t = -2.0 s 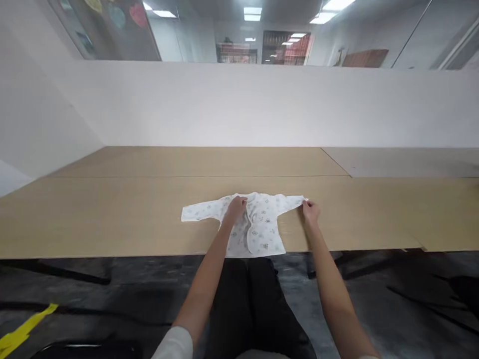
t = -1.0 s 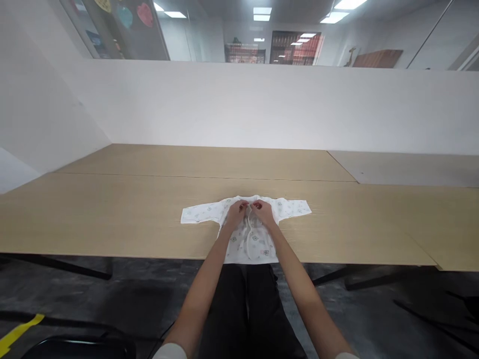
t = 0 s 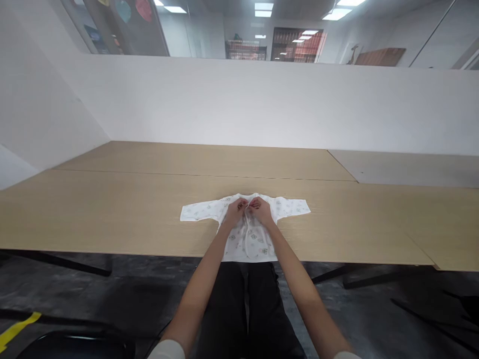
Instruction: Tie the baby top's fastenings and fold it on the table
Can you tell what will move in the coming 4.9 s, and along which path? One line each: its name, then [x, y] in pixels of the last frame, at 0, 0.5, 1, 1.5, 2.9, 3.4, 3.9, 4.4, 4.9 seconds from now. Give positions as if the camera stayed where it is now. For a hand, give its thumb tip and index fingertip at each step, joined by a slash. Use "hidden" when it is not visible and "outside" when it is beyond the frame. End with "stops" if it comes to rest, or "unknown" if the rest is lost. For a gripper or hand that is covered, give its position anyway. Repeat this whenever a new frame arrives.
left hand: [246, 204]/[248, 204] [246, 206]/[249, 203] [245, 205]/[247, 204] [245, 206]/[247, 207] [247, 204]/[249, 205] [246, 204]/[248, 206] [245, 205]/[246, 206] [243, 214]/[246, 215] [245, 218]/[248, 216]
right hand: [251, 207]/[251, 205] [251, 208]/[251, 207] [250, 207]/[250, 207] [250, 207]/[247, 210] [249, 206]/[246, 207] [249, 205]/[248, 208] [252, 205]/[249, 208] [250, 210]/[249, 209] [250, 216]/[249, 220]

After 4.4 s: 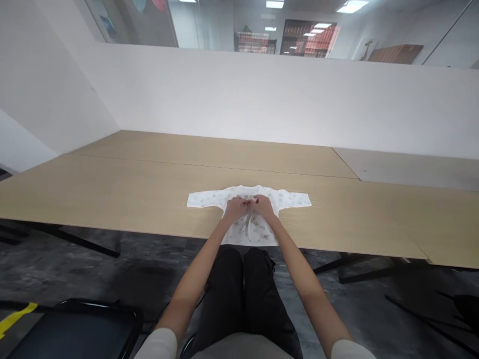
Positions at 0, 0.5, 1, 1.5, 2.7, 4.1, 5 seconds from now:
left hand: [246, 204]/[249, 205] [248, 207]/[250, 205] [249, 206]/[250, 206] [248, 204]/[250, 205] [248, 205]/[249, 205] [249, 219]/[251, 218] [248, 216]/[251, 211]
right hand: [252, 200]/[251, 200] [252, 206]/[251, 210] [255, 205]/[253, 200] [254, 205]/[250, 201] [252, 207]/[251, 201] [255, 217]/[253, 218] [253, 218]/[251, 207]

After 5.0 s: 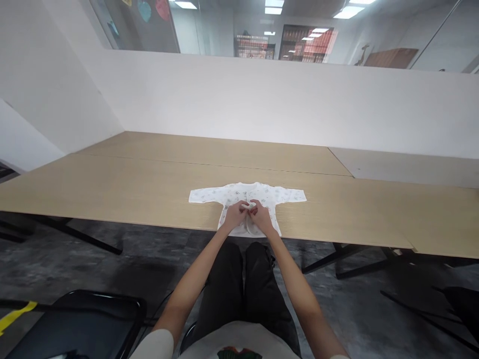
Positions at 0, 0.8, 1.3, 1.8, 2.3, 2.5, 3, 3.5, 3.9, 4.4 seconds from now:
white patterned baby top: [249, 208] [248, 208] [249, 208] [250, 207] [250, 210] [251, 209] [248, 190] [253, 203] stops
left hand: [246, 210]/[249, 206] [246, 211]/[249, 210] [248, 213]/[249, 212] [246, 220]/[249, 218] [216, 193]/[214, 190] [215, 194]/[214, 191] [214, 172]/[208, 172] [206, 202]/[205, 204] [199, 211]/[205, 203] [199, 204]/[198, 200]
right hand: [251, 213]/[249, 202] [251, 211]/[251, 211] [253, 212]/[249, 214] [251, 216]/[250, 217] [284, 191]/[284, 187] [286, 194]/[287, 192] [294, 176]/[300, 178] [306, 208]/[313, 212] [324, 214]/[323, 210] [309, 202]/[307, 197]

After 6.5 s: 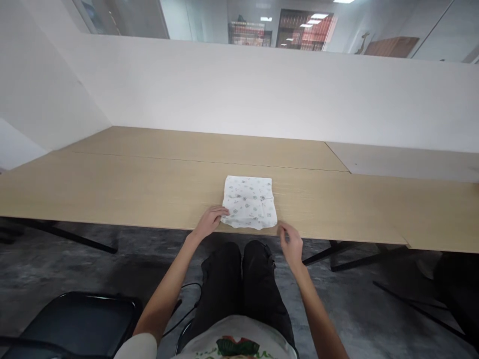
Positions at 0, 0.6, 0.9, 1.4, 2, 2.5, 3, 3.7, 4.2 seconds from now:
left hand: [219, 216]/[230, 216] [222, 217]/[229, 216] [220, 205]/[226, 201] [222, 191]/[224, 189] [221, 192]/[220, 190] [219, 192]/[219, 194] [216, 191]/[218, 193] [223, 194]/[221, 193] [230, 199]/[222, 192]
right hand: [283, 231]/[277, 226] [278, 221]/[272, 219] [282, 214]/[278, 212] [273, 195]/[271, 196] [272, 193]/[271, 193] [271, 196]/[269, 196] [274, 194]/[272, 195] [270, 194]/[270, 195] [264, 200]/[267, 197]

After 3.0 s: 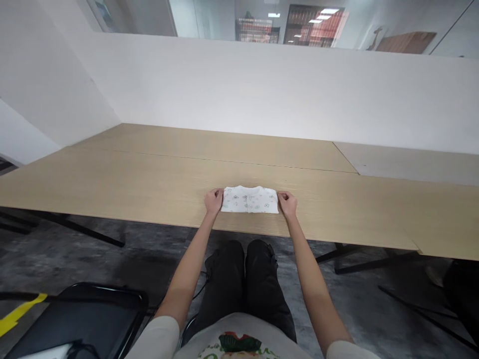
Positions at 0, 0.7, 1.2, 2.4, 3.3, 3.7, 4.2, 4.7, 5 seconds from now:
white patterned baby top: [250, 199] [250, 200] [250, 200] [250, 199] [250, 199] [250, 199] [251, 199] [254, 194] [265, 172]
left hand: [222, 190]/[224, 192] [229, 192]/[226, 191] [235, 198]/[228, 190] [219, 197]/[224, 191] [220, 195]/[222, 196] [222, 193]/[222, 195] [231, 188]/[229, 186] [240, 186]/[238, 184] [231, 155]/[225, 154]
right hand: [280, 194]/[277, 194] [276, 194]/[276, 195] [270, 199]/[272, 196] [279, 197]/[276, 196] [279, 198]/[276, 197] [279, 197]/[276, 196] [273, 193]/[273, 191] [276, 179]/[277, 180] [308, 153]/[310, 153]

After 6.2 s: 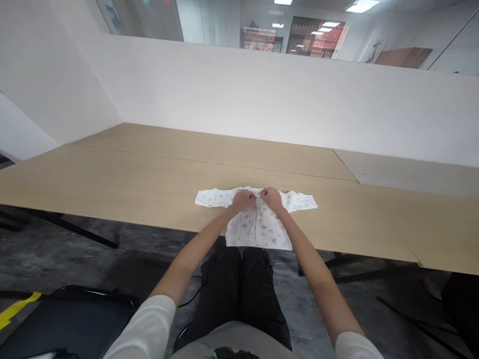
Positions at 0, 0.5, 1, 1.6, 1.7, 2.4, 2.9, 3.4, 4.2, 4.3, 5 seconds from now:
left hand: [253, 196]/[253, 199] [255, 198]/[256, 198] [255, 198]/[257, 199] [255, 198]/[256, 199] [256, 198]/[257, 200] [254, 199]/[258, 196] [257, 208]/[257, 208] [257, 208]/[260, 207] [257, 219]/[256, 220] [257, 219]/[256, 220] [247, 212]/[249, 208]
right hand: [265, 193]/[262, 194] [260, 199]/[258, 198] [260, 200]/[259, 201] [261, 199]/[259, 201] [261, 199]/[259, 201] [262, 198]/[261, 197] [262, 207]/[259, 208] [263, 207]/[259, 208] [262, 221]/[259, 222] [262, 220]/[260, 222] [266, 217]/[264, 219]

